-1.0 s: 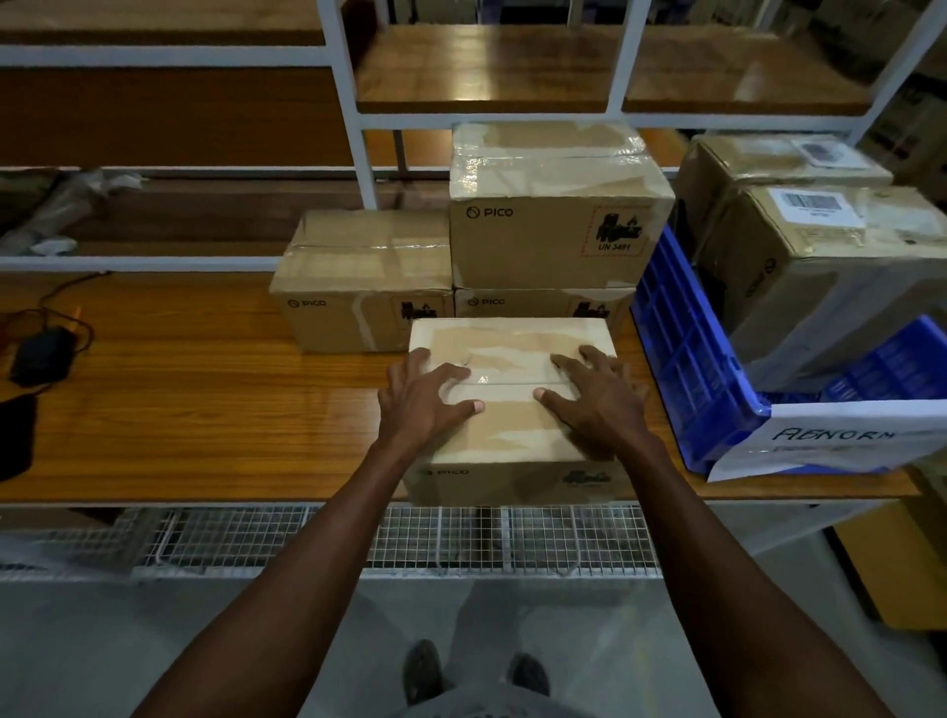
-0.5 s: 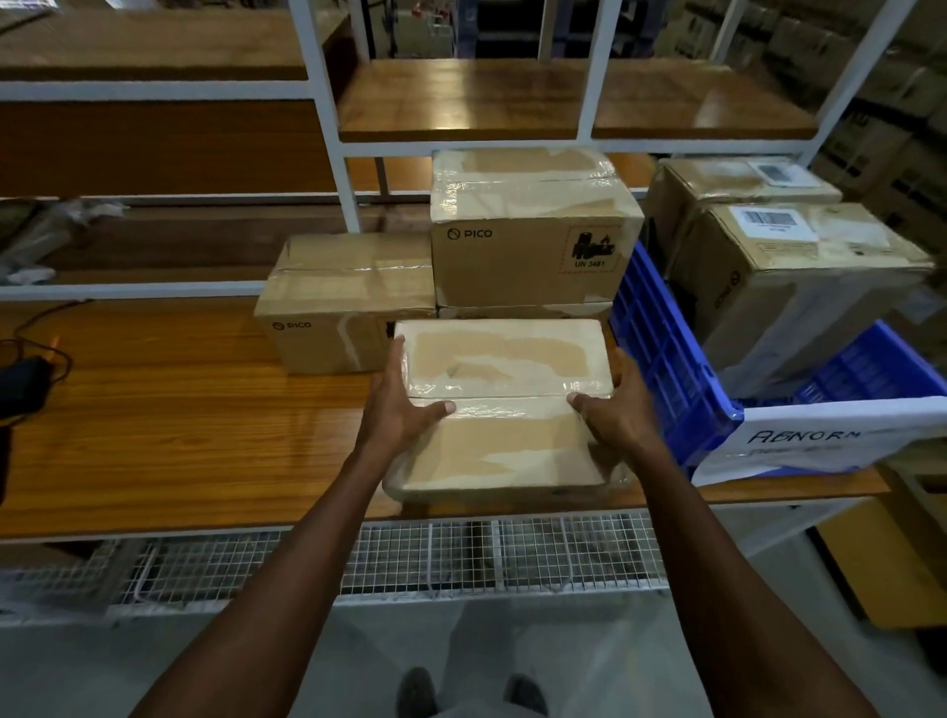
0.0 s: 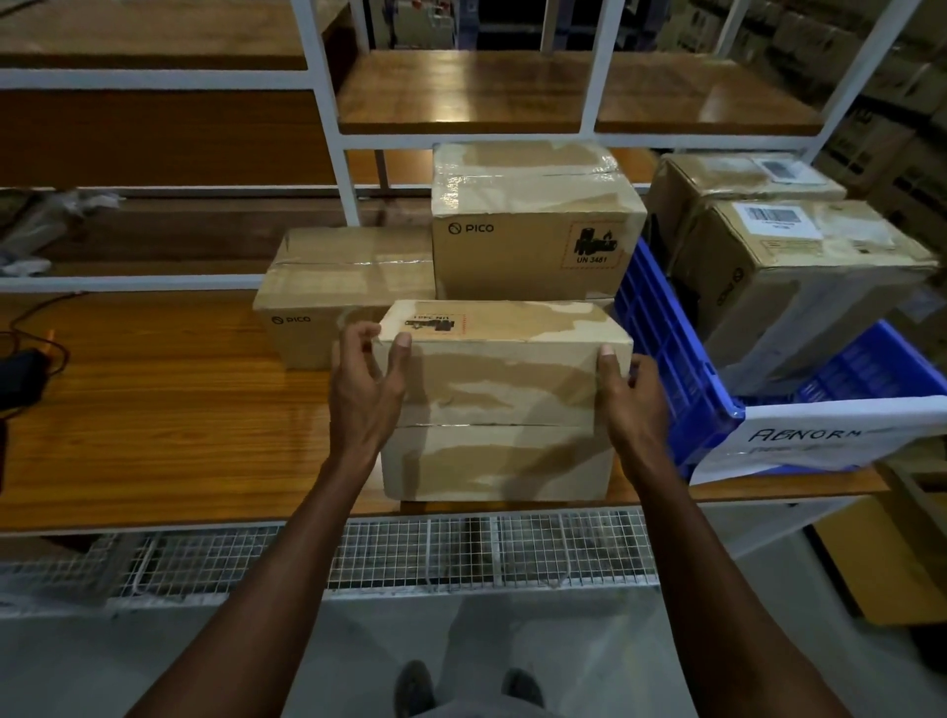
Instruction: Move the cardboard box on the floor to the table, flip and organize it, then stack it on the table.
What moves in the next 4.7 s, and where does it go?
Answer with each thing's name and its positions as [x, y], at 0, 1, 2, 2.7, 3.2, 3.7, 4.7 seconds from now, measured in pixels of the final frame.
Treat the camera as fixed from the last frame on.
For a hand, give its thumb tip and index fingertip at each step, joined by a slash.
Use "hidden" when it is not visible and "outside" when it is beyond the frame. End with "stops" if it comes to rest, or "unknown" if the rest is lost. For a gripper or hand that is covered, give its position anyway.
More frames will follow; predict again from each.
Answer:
PICO cardboard box: [500, 400] [509, 429] [514, 408] [503, 437] [507, 431] [510, 433] [510, 392]
left hand: [406, 336]/[385, 327] [467, 397]/[438, 349] [441, 402]/[387, 342] [435, 444]/[408, 397] [474, 417]/[461, 373] [478, 403]/[439, 343] [424, 412]/[380, 346]
right hand: [613, 342]/[616, 354] [561, 384]/[578, 368] [615, 371]/[638, 329] [566, 451]/[581, 434] [518, 427]/[529, 407] [574, 391]/[602, 363] [584, 428]/[621, 368]

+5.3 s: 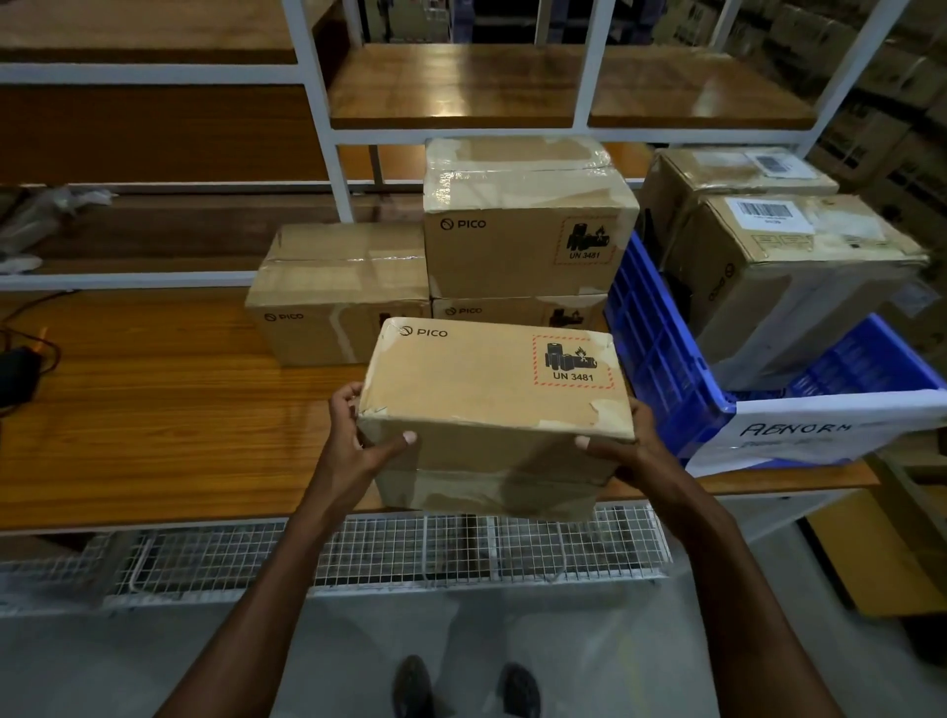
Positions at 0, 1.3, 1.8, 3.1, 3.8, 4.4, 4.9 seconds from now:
PICO cardboard box: [496, 415] [284, 298] [216, 239] [313, 226] [321, 219] stops
left hand: [412, 435]/[369, 385] [83, 304]/[123, 310] [77, 262]/[91, 237] [239, 275]/[223, 242] [249, 272]/[254, 272] [249, 288]/[248, 270] [245, 298]/[227, 272]
right hand: [581, 446]/[606, 400] [444, 256]/[424, 267] [334, 240]/[351, 213] [390, 270]/[461, 217] [396, 254]/[412, 268] [400, 265]/[412, 271] [409, 290]/[416, 276]

